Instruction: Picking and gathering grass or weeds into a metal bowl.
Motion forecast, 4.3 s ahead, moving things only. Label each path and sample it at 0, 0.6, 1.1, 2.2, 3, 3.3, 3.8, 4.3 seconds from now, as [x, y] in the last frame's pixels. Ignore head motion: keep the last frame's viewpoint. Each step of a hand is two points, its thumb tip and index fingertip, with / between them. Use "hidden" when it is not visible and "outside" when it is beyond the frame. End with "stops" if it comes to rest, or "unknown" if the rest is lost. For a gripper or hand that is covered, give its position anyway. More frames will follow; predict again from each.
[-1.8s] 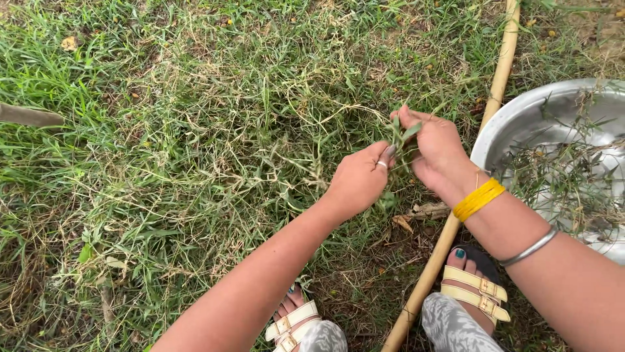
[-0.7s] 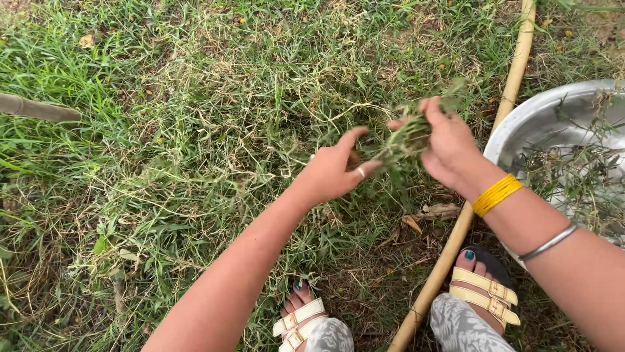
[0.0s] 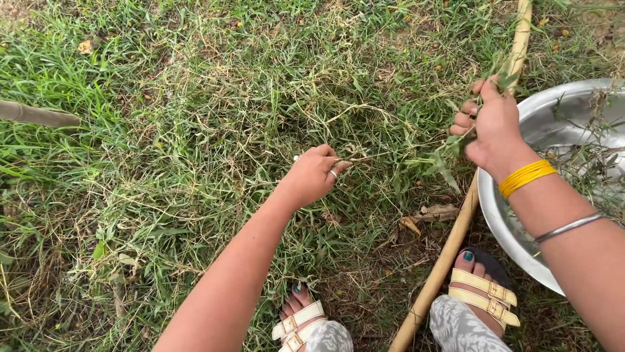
bunch of leafy green weeds: [469, 122] [379, 185] [345, 180] [371, 162] [405, 153] [432, 152] [416, 158] [449, 149]
left hand: [346, 165]/[336, 170] [331, 128]/[327, 147] [321, 146]/[322, 145] [326, 109]/[339, 135] [359, 163]/[353, 180] [323, 173]/[312, 165] [388, 167]/[388, 164] [380, 195]/[396, 192]
right hand: [489, 75]/[476, 91] [353, 170]/[361, 192] [344, 182]/[348, 187] [355, 176]/[370, 176] [399, 138]/[395, 160] [429, 126]/[433, 151] [408, 142]/[411, 160] [465, 108]/[458, 126]

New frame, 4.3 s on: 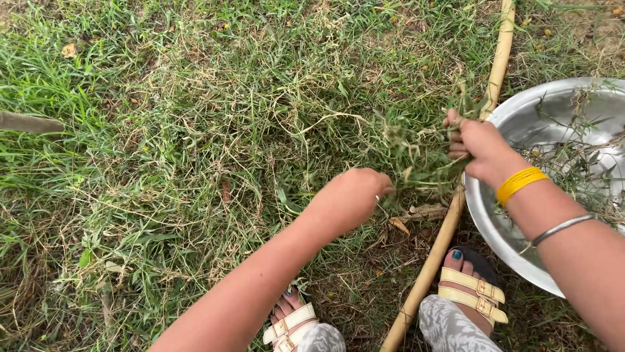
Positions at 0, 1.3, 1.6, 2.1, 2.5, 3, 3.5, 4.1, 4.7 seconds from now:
bunch of leafy green weeds: [437, 149] [407, 162] [408, 157] [413, 152] [425, 134] [434, 119] [460, 106] [399, 135] [391, 130]
left hand: [370, 196]/[386, 193] [377, 184]/[379, 190] [381, 185]/[388, 186] [383, 174]/[390, 176] [391, 171]/[400, 166] [398, 190]/[414, 189] [403, 210]/[436, 211] [365, 155]/[371, 152] [372, 168]/[386, 169]
right hand: [453, 108]/[446, 126] [393, 138]/[385, 150] [396, 134]/[388, 138] [409, 116]/[406, 123] [441, 98]/[444, 99] [435, 108]/[447, 103] [477, 96]/[482, 94] [378, 139]/[390, 144] [407, 127]/[397, 118]

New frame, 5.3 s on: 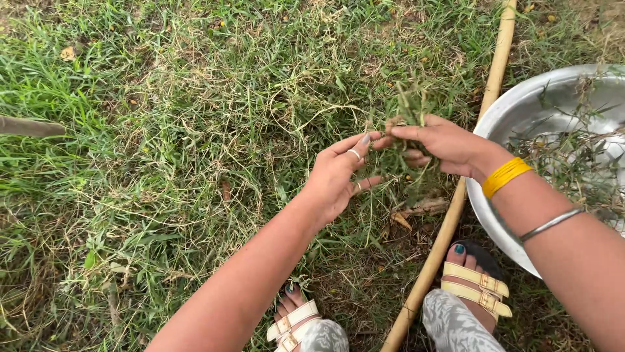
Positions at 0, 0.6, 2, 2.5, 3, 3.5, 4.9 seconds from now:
bunch of leafy green weeds: [408, 137] [427, 140] [558, 169] stops
thin grass stem: hidden hidden [392, 178] [365, 171] [348, 184] [352, 173] [354, 166]
left hand: [365, 140]/[379, 136] [374, 170]/[369, 160] [361, 196]/[365, 189] [348, 191]/[348, 182] [332, 166]/[342, 174] [310, 154]/[320, 168] [292, 173]/[293, 183]
right hand: [394, 129]/[383, 133] [410, 109]/[409, 126] [431, 158]/[431, 150] [379, 170]/[376, 172] [374, 214]/[365, 214] [392, 186]/[401, 181] [415, 170]/[421, 161]

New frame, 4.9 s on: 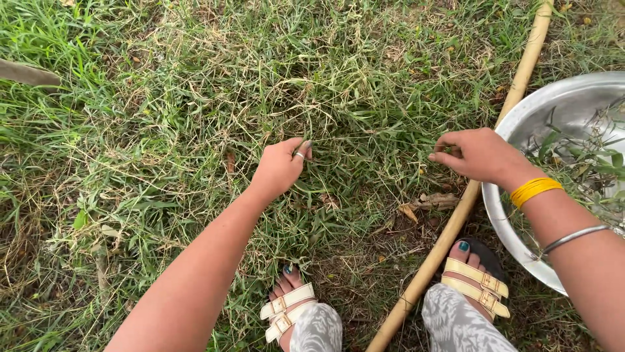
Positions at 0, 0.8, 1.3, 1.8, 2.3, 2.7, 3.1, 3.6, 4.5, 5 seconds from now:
thin grass stem: [371, 147] [383, 149] [379, 151] [397, 138] [397, 148] [389, 152] [377, 157] [377, 166] [373, 156] [372, 156]
left hand: [307, 147]/[307, 157] [351, 149]/[346, 138] [343, 150]/[346, 144] [354, 165]/[361, 160] [374, 164]/[361, 126] [374, 152]/[378, 146] [349, 146]/[350, 143] [359, 162]/[357, 162] [359, 158]/[361, 160] [356, 161]/[355, 164]
right hand: [434, 158]/[441, 150] [419, 163]/[413, 155] [417, 165]/[404, 155] [439, 116]/[432, 115] [409, 144]/[408, 145] [395, 161]/[395, 167] [401, 169]/[400, 170] [392, 169]/[392, 170] [387, 154]/[381, 155] [391, 155]/[386, 154]

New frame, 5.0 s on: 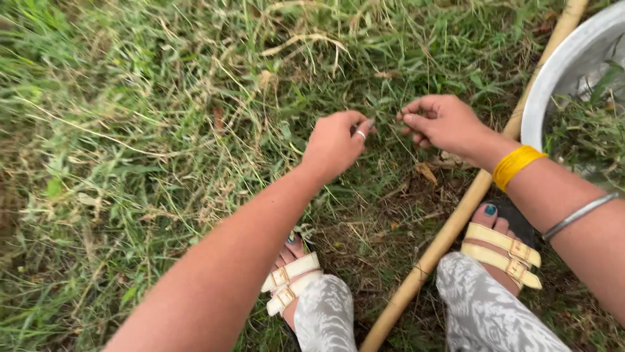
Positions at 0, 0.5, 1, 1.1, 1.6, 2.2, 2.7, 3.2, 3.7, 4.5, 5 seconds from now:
thin grass stem: [388, 119] [386, 122] [376, 118] [378, 118] [383, 114] [380, 121] [361, 130] [393, 125] [393, 117] [392, 117] [403, 114]
left hand: [370, 125]/[369, 130] [359, 123]/[360, 128] [361, 123]/[363, 127] [363, 124]/[365, 126] [371, 119]/[370, 117] [369, 107]/[369, 103] [335, 94]/[346, 103] [376, 121]/[380, 126] [376, 119]/[375, 114] [379, 121]/[384, 118] [393, 124]/[396, 121]
right hand: [410, 118]/[403, 117] [413, 124]/[412, 125] [392, 126]/[392, 121] [393, 125]/[390, 124] [399, 113]/[396, 115] [391, 132]/[389, 129] [387, 165]/[387, 162] [410, 128]/[408, 129] [415, 126]/[410, 121] [402, 131]/[398, 122] [409, 104]/[405, 102]

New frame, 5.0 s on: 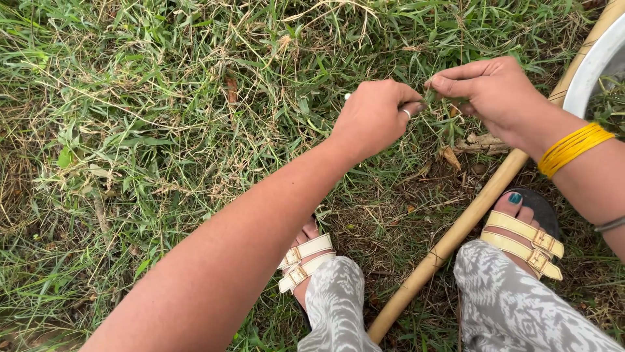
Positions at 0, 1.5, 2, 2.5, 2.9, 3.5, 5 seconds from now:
thin grass stem: [429, 96] [419, 118] [431, 101] [430, 100] [410, 111] [419, 97] [417, 102]
left hand: [418, 106]/[422, 103] [415, 123]/[416, 121] [395, 90]/[406, 103] [394, 84]/[404, 103] [403, 79]/[419, 86] [397, 83]/[388, 67] [401, 113]/[401, 110]
right hand: [437, 84]/[432, 82] [430, 126]/[422, 113] [447, 102]/[451, 98] [451, 102]/[449, 100] [418, 129]/[403, 120] [431, 95]/[421, 95] [435, 99]/[429, 90]

